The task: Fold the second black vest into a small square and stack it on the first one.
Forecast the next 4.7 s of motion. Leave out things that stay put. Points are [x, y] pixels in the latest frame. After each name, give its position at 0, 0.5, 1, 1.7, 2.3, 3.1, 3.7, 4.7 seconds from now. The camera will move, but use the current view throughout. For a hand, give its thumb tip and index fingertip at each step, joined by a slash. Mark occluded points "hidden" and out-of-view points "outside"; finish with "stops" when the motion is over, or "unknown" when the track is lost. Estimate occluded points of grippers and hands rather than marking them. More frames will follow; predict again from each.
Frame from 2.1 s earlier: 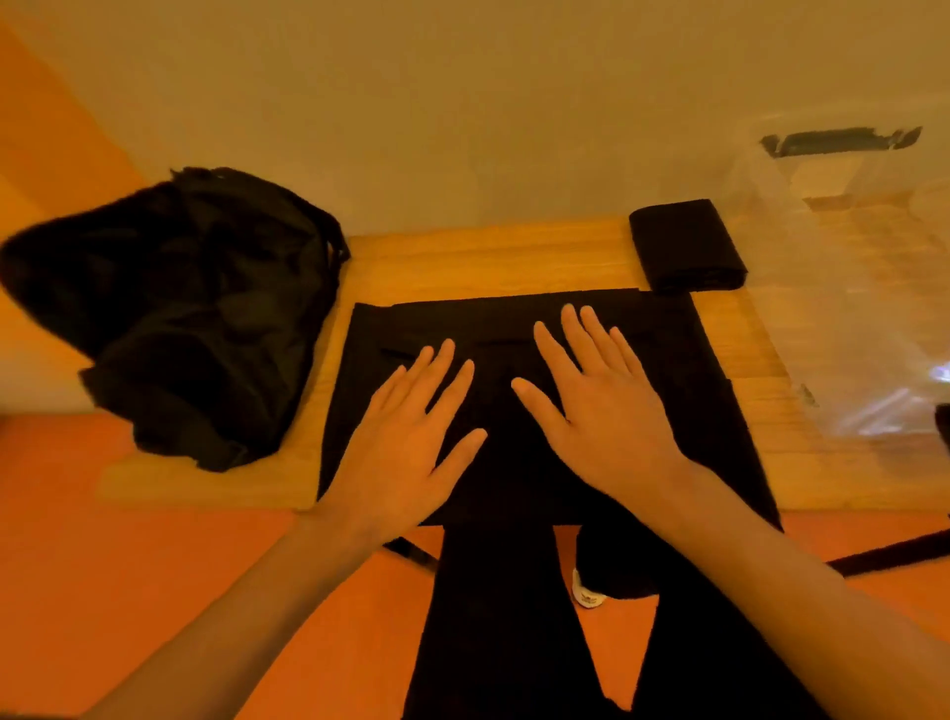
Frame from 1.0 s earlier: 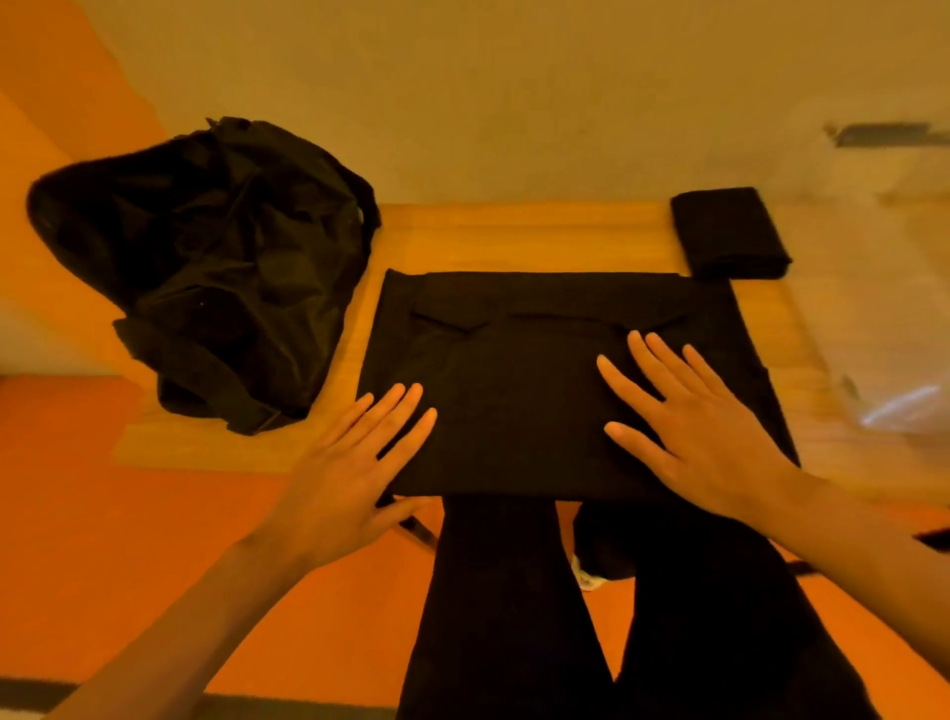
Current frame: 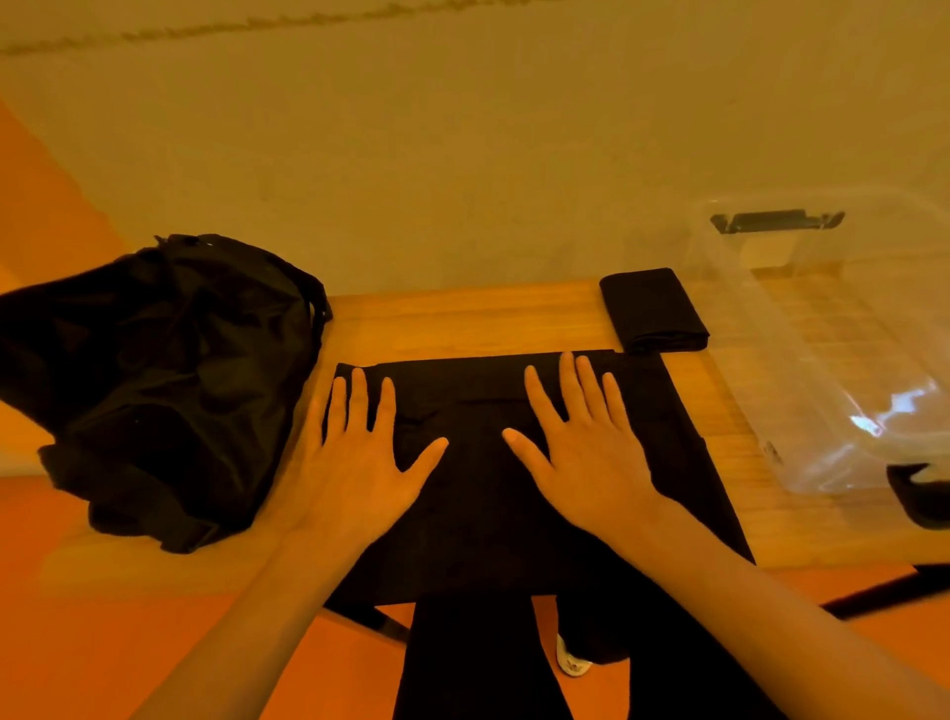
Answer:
black vest: [512, 468] [512, 469] [503, 467] [499, 474] [505, 471] [518, 480] [518, 468] [513, 421]
left hand: [441, 435]/[385, 373] [429, 517]/[386, 456] [427, 526]/[390, 459] [394, 518]/[370, 439] [414, 472]/[403, 403] [305, 599]/[329, 565] [314, 503]/[326, 488] [349, 364]/[349, 376]
right hand: [511, 427]/[534, 363] [425, 409]/[448, 361] [337, 401]/[335, 363] [480, 398]/[501, 354] [579, 437]/[584, 378] [749, 594]/[724, 550] [744, 459]/[725, 445] [663, 344]/[672, 351]

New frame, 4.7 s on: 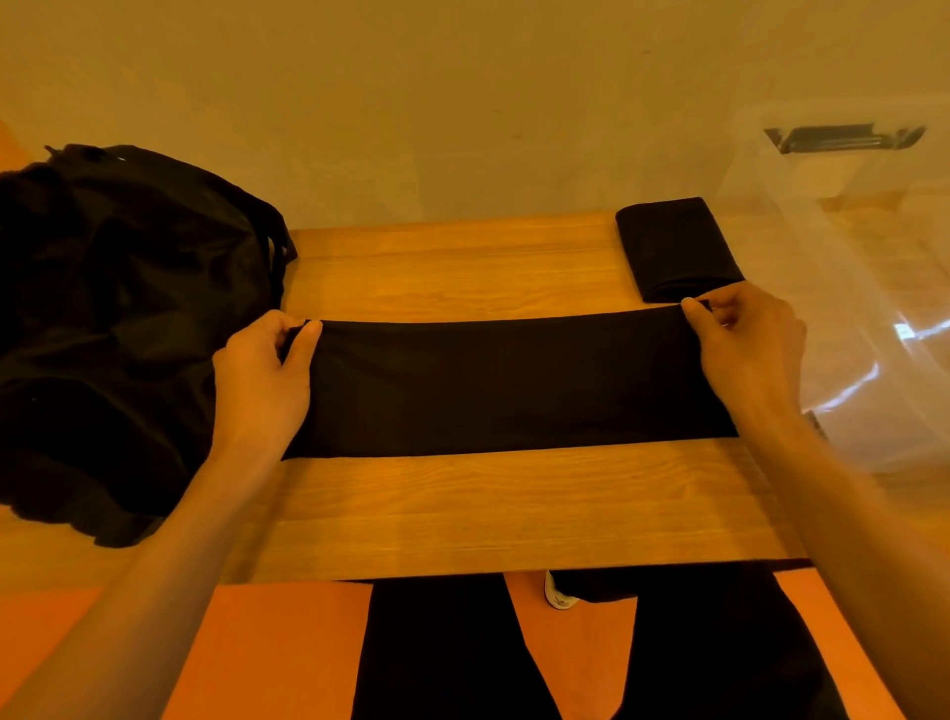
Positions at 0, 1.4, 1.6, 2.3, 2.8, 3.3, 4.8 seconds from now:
black vest: [512, 384] [519, 388] [519, 384] [513, 387] [513, 387] [515, 378] [532, 374]
left hand: [314, 318]/[316, 332] [285, 337]/[300, 345] [332, 344]/[326, 332] [419, 378]/[362, 316] [430, 365]/[372, 311] [450, 333]/[419, 274] [562, 288]/[557, 230]
right hand: [693, 294]/[700, 301] [421, 361]/[438, 306] [445, 352]/[461, 291] [608, 366]/[616, 303] [619, 385]/[609, 316] [597, 443]/[625, 364] [505, 554]/[466, 446]

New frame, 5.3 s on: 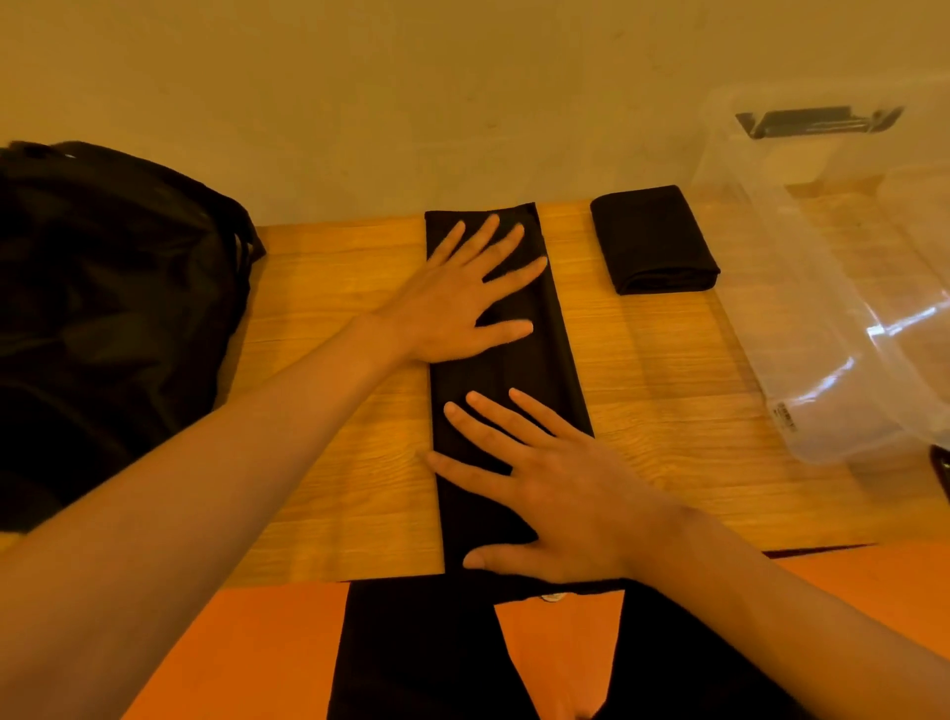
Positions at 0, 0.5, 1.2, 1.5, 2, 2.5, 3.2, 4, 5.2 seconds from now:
black vest: [502, 379] [510, 396] [507, 403] [509, 419] [506, 383] [504, 353] [505, 348] [501, 350] [516, 376]
left hand: [528, 320]/[542, 256] [526, 443]/[546, 360] [446, 568]/[478, 540] [453, 587]/[473, 560] [452, 392]/[454, 422] [467, 373]/[452, 345] [454, 352]/[440, 337] [497, 432]/[472, 362] [446, 227]/[441, 230]
right hand: [465, 551]/[428, 445] [547, 630]/[496, 540] [605, 565]/[575, 530] [606, 581]/[581, 543] [569, 384]/[581, 410] [555, 362]/[571, 342] [565, 353]/[574, 367] [531, 415]/[546, 353] [517, 231]/[528, 218]

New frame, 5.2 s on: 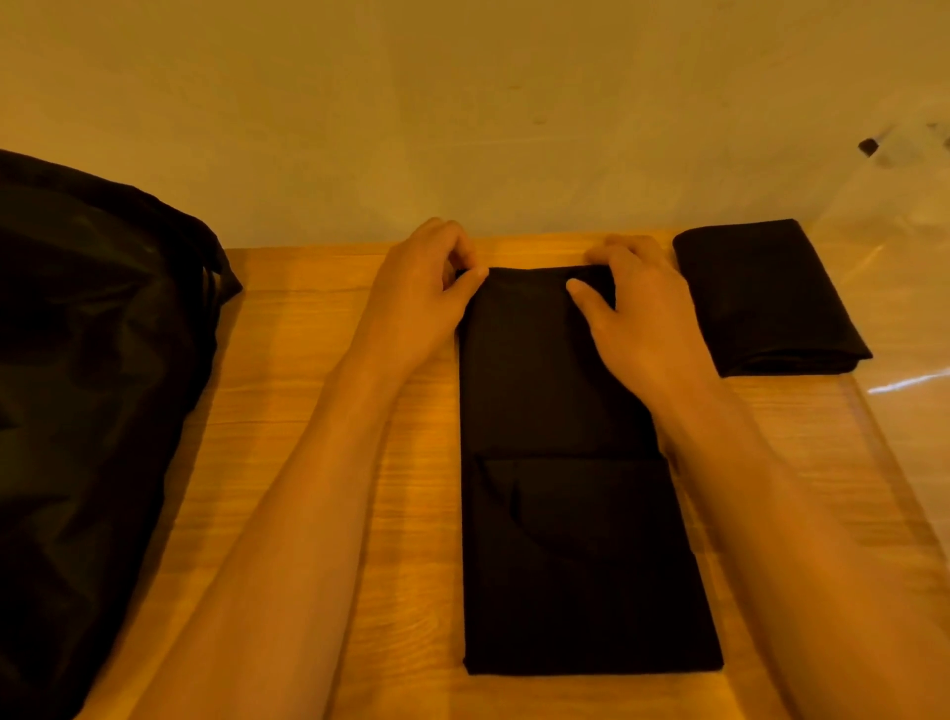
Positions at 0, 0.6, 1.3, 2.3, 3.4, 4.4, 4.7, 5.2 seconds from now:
black vest: [567, 468] [565, 463] [561, 458] [570, 489] [575, 506] stops
left hand: [482, 264]/[476, 269] [504, 265]/[458, 277] [506, 283]/[488, 260] [495, 357]/[494, 268] [449, 398]/[505, 368] [560, 383]/[555, 300] [533, 440]/[544, 348] [582, 454]/[553, 341]
right hand: [577, 274]/[589, 253] [591, 258]/[608, 270] [571, 279]/[612, 246] [606, 361]/[618, 311] [668, 361]/[632, 352] [585, 382]/[572, 301] [647, 418]/[621, 328] [612, 412]/[596, 327]

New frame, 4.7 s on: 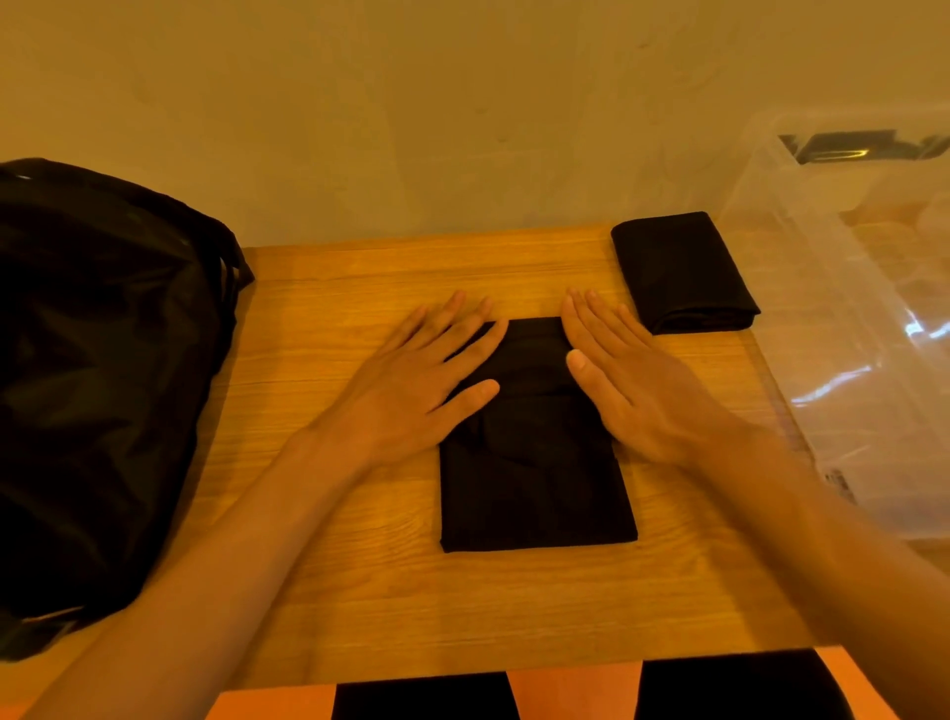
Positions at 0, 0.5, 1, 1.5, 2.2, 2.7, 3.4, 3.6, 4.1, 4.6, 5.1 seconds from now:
black vest: [530, 435] [531, 435] [533, 435] [534, 446] [537, 487] [544, 465] [532, 432] stops
left hand: [495, 381]/[504, 314] [530, 385]/[509, 306] [488, 379]/[478, 300] [501, 577]/[513, 465] [474, 593]/[479, 573] [464, 418]/[478, 401] [457, 383]/[459, 381] [456, 376]/[457, 382] [528, 436]/[499, 352] [500, 401]/[473, 313] [522, 419]/[518, 348]
right hand: [576, 352]/[565, 296] [551, 350]/[544, 295] [603, 375]/[591, 310] [591, 563]/[578, 428] [635, 576]/[614, 539] [622, 414]/[620, 366] [583, 366]/[586, 349] [583, 363]/[580, 349] [543, 418]/[555, 343] [562, 387]/[573, 312] [542, 399]/[549, 335]

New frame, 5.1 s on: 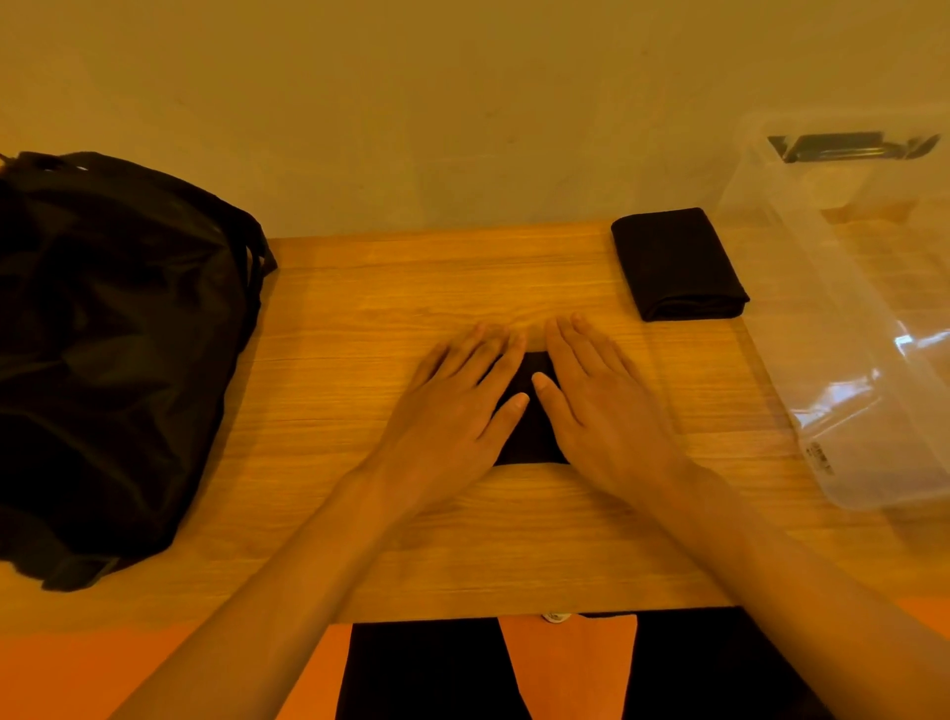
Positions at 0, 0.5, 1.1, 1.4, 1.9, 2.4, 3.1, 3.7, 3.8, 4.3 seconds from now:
black vest: [531, 407] [518, 411] [533, 416] [533, 408] [558, 390] [656, 265] [694, 246] [700, 247] [696, 251] [720, 229]
left hand: [523, 392]/[520, 330] [494, 359]/[490, 309] [489, 390]/[465, 368] [491, 362]/[489, 326] [512, 337]/[509, 333] [646, 193]/[640, 201] [697, 194]/[684, 199] [733, 252]/[720, 215] [734, 256]/[719, 212] [629, 274]/[598, 238]
right hand: [541, 374]/[550, 319] [539, 372]/[547, 317] [558, 377]/[583, 364] [564, 380]/[585, 355] [607, 369]/[612, 360] [708, 283]/[713, 292] [722, 269]/[734, 292] [711, 325]/[748, 320] [730, 318]/[761, 316] [700, 288]/[718, 282]

